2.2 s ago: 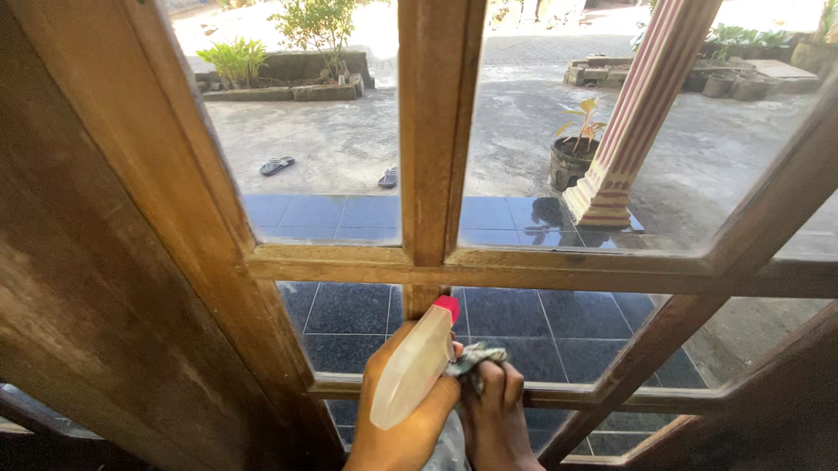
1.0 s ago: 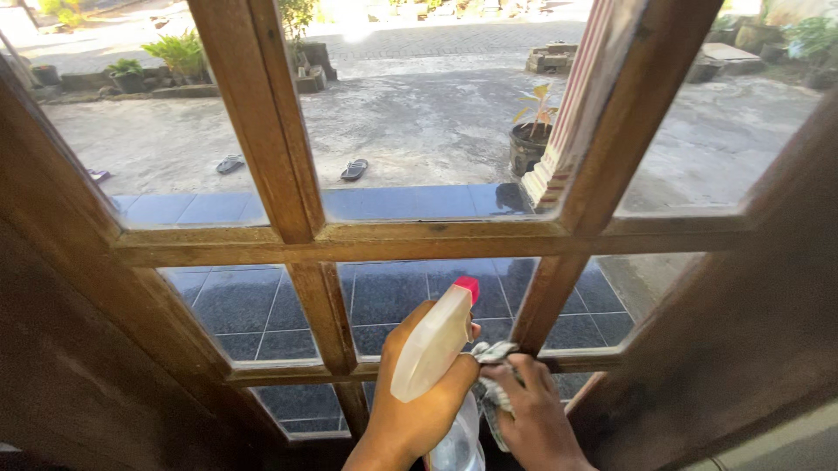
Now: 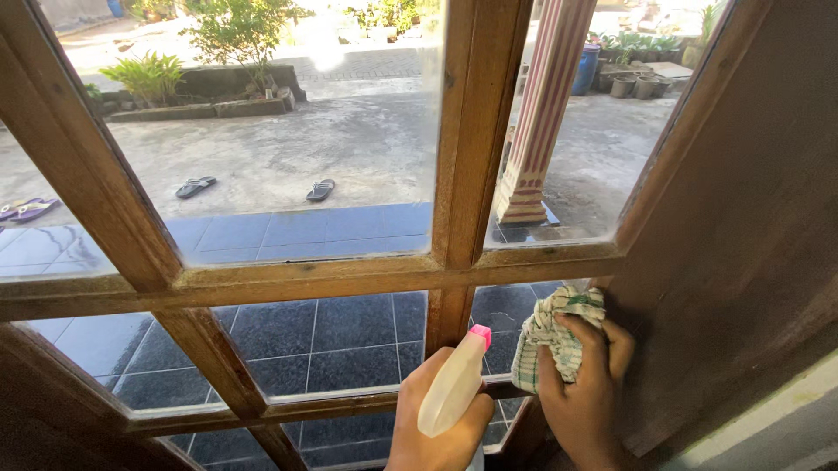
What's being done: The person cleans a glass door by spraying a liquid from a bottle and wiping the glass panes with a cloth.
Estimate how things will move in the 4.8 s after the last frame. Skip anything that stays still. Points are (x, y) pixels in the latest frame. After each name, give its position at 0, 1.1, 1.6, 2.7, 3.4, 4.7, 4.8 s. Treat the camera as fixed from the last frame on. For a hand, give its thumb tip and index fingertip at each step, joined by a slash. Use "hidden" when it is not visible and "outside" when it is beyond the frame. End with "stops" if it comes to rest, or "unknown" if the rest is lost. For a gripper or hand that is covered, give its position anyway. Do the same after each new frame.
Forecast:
clear spray bottle with pink nozzle: (456, 406) (442, 387) (444, 384) (434, 380) (399, 375) (275, 419) (269, 422)
green and white checked cloth: (555, 334) (493, 375) (536, 321) (549, 314) (511, 308) (377, 319) (377, 310)
left hand: (482, 398)/(476, 377) (464, 378)/(469, 345) (467, 375)/(469, 331) (458, 370)/(460, 331) (422, 364)/(426, 330) (299, 392)/(294, 354) (295, 396)/(287, 349)
right hand: (544, 351)/(564, 316) (485, 395)/(483, 376) (522, 341)/(549, 311) (536, 329)/(570, 299) (497, 330)/(519, 298) (369, 346)/(372, 312) (366, 340)/(364, 306)

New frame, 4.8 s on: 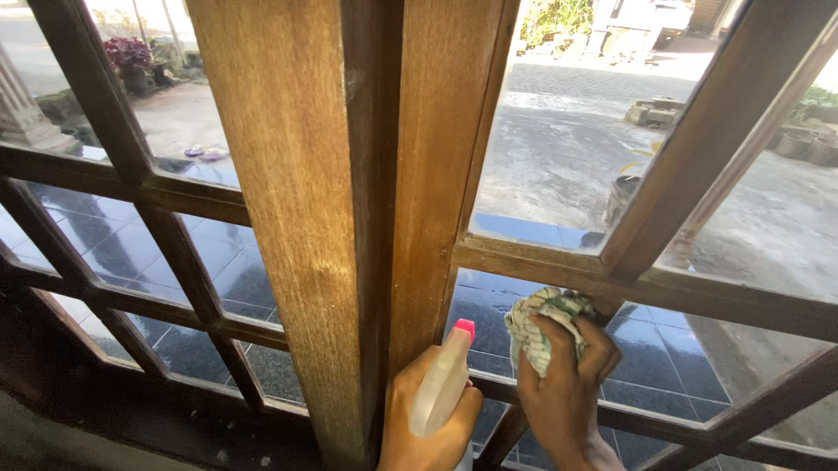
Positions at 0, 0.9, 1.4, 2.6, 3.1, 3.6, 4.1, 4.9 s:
clear spray bottle with pink nozzle: (443, 406) (445, 377) (443, 380) (430, 379) (436, 373) (437, 371) (448, 349) (494, 293)
green and white checked cloth: (545, 327) (491, 342) (505, 352) (497, 322) (503, 346) (496, 329) (520, 316) (612, 220)
left hand: (470, 388)/(467, 341) (474, 349)/(467, 321) (467, 355)/(465, 315) (456, 362)/(455, 314) (460, 357)/(461, 311) (465, 350)/(464, 300) (475, 330)/(477, 281) (528, 257)/(519, 214)
right hand: (522, 354)/(537, 320) (484, 383)/(482, 345) (497, 397)/(491, 362) (492, 372)/(492, 333) (510, 392)/(491, 357) (499, 361)/(482, 340) (516, 352)/(511, 309) (595, 249)/(604, 188)

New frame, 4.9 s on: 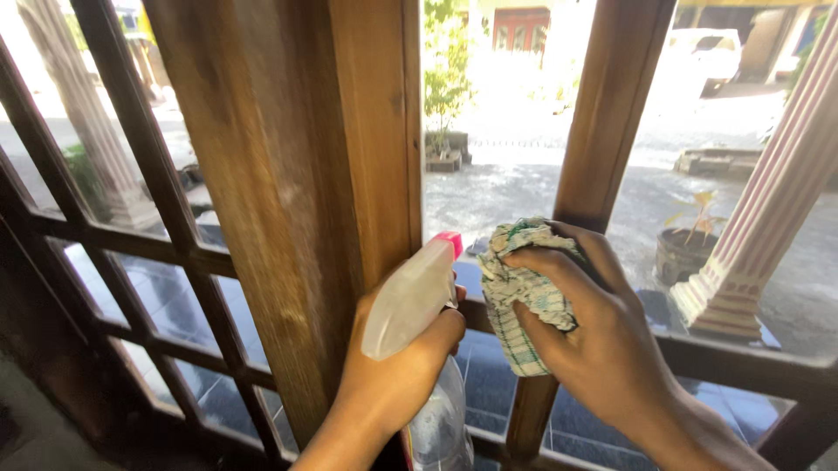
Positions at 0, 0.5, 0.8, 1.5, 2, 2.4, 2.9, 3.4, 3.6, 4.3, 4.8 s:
clear spray bottle with pink nozzle: (427, 353) (403, 322) (397, 325) (368, 319) (396, 312) (420, 306) (444, 256) (477, 213) (502, 172) outside outside
green and white checked cloth: (526, 285) (519, 254) (517, 234) (494, 255) (499, 292) (516, 282) (547, 146) (573, 150) (592, 62) outside outside
left hand: (451, 321)/(453, 281) (434, 302)/(434, 244) (426, 319)/(432, 259) (400, 309)/(403, 246) (424, 296)/(431, 228) (449, 288)/(452, 255) (478, 245)/(493, 181) (521, 214)/(535, 141) (545, 165)/(553, 124) outside outside
right hand: (516, 311)/(515, 258) (511, 272)/(507, 220) (507, 258)/(504, 204) (487, 300)/(467, 264) (500, 329)/(495, 331) (501, 335)/(504, 293) (543, 216)/(537, 162) (571, 220)/(557, 167) (578, 143)/(569, 75) outside outside

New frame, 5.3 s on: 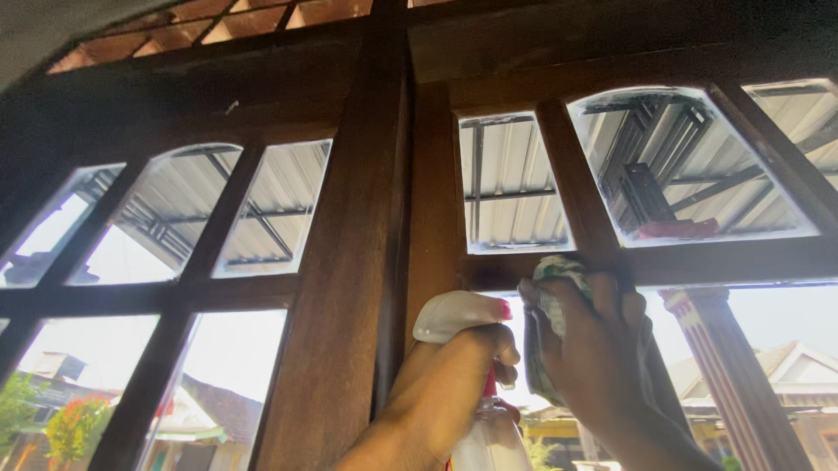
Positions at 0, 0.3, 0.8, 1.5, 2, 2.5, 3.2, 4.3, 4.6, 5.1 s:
clear spray bottle with pink nozzle: (482, 392) (457, 383) (460, 394) (454, 421) (460, 462) outside (476, 432) (469, 375) (466, 371) (456, 390)
green and white checked cloth: (557, 307) (519, 326) (510, 342) (500, 409) (517, 453) (523, 445) (530, 443) (515, 323) (549, 298) (505, 340)
left hand: (508, 346)/(506, 331) (480, 335)/(485, 338) (487, 341)/(490, 344) (483, 370)/(483, 378) (487, 400)/(490, 412) (501, 434)/(507, 454) (501, 376)/(506, 384) (498, 323)/(489, 303) (488, 326)/(485, 308) (485, 336)/(477, 341)
right hand: (543, 326)/(541, 287) (504, 352)/(507, 309) (485, 400)/(484, 359) (502, 467)/(479, 411) outside/(498, 435) (518, 468)/(500, 420) outside/(495, 415) (497, 349)/(497, 319) (545, 329)/(548, 283) (486, 387)/(482, 348)

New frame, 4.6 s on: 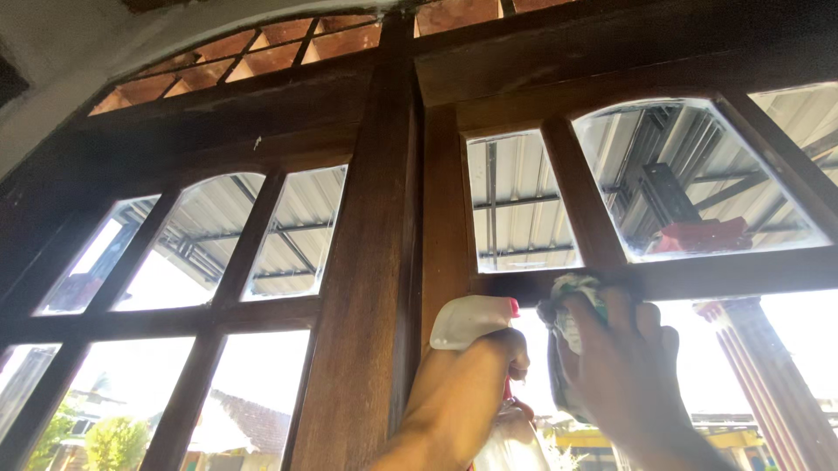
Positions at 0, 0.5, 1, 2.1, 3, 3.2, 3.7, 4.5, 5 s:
clear spray bottle with pink nozzle: (498, 395) (489, 415) outside outside outside outside outside outside outside
green and white checked cloth: (574, 321) (532, 363) (520, 445) outside outside outside outside outside (665, 414)
left hand: (517, 352)/(513, 333) (516, 362)/(507, 366) (502, 410)/(502, 413) outside outside outside outside outside (608, 408)/(603, 386)
right hand: (571, 351)/(572, 306) (515, 410)/(509, 372) (505, 459)/(491, 403) outside outside outside outside outside (641, 420)/(639, 374)

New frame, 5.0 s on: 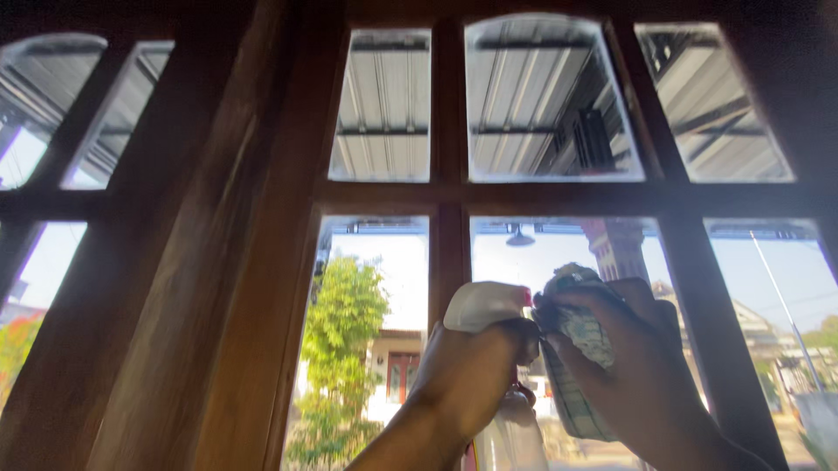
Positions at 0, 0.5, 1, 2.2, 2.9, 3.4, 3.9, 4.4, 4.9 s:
clear spray bottle with pink nozzle: (503, 389) (497, 302) (483, 301) (437, 274) (459, 282) (446, 287) (427, 306) (430, 306) (451, 293)
green and white checked cloth: (579, 334) (598, 261) (601, 237) (592, 231) (600, 226) (527, 276) (482, 298) (486, 265) (497, 270)
left hand: (529, 329)/(526, 307) (522, 264)/(524, 263) (504, 258)/(506, 260) (461, 211)/(462, 224) (480, 224)/(487, 231) (467, 239)/(475, 239) (447, 252)/(449, 258) (448, 259)/(458, 249) (464, 255)/(475, 252)
right hand: (555, 340)/(562, 296) (575, 264)/(589, 228) (580, 234)/(607, 208) (563, 225)/(576, 208) (528, 243)/(528, 214) (512, 301)/(507, 261) (472, 345)/(465, 299) (474, 287)/(468, 238) (495, 317)/(488, 283)

